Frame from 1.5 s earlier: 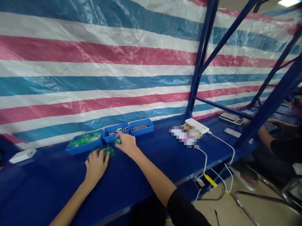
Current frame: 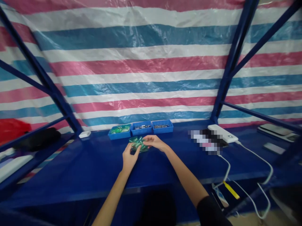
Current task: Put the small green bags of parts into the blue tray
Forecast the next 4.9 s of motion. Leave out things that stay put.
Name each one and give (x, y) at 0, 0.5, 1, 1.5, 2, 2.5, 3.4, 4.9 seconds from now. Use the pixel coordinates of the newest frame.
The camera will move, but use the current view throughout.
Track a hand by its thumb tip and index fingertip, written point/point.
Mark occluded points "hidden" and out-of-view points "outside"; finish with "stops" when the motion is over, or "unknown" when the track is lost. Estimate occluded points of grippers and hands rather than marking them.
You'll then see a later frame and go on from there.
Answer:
small green bag of parts: (137, 143) (139, 141) (138, 141) (123, 126) (126, 127) (127, 126) hidden hidden
small green bag of parts: (143, 149) (143, 149) (143, 149) (143, 149) (143, 149) (143, 149) (146, 143) (143, 139)
left hand: (140, 147)/(138, 145) (136, 146)/(139, 143) (139, 145)/(138, 145) (120, 124)/(121, 124) (123, 127)/(126, 126) (126, 126)/(127, 127) (141, 146)/(140, 145) (140, 144)/(139, 139)
right hand: (143, 144)/(142, 141) (147, 143)/(143, 144) (142, 145)/(140, 140) (145, 138)/(145, 139) (144, 138)/(143, 140) (145, 139)/(144, 140) (146, 142)/(146, 137) (145, 140)/(144, 139)

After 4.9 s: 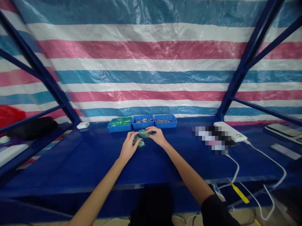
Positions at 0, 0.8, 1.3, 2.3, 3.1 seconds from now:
small green bag of parts: (144, 134) (143, 134) (138, 135) (123, 120) hidden
left hand: (140, 139)/(139, 134) (139, 140)/(139, 139) (136, 138)/(135, 137) (125, 117)/(125, 118) (143, 141)/(142, 137)

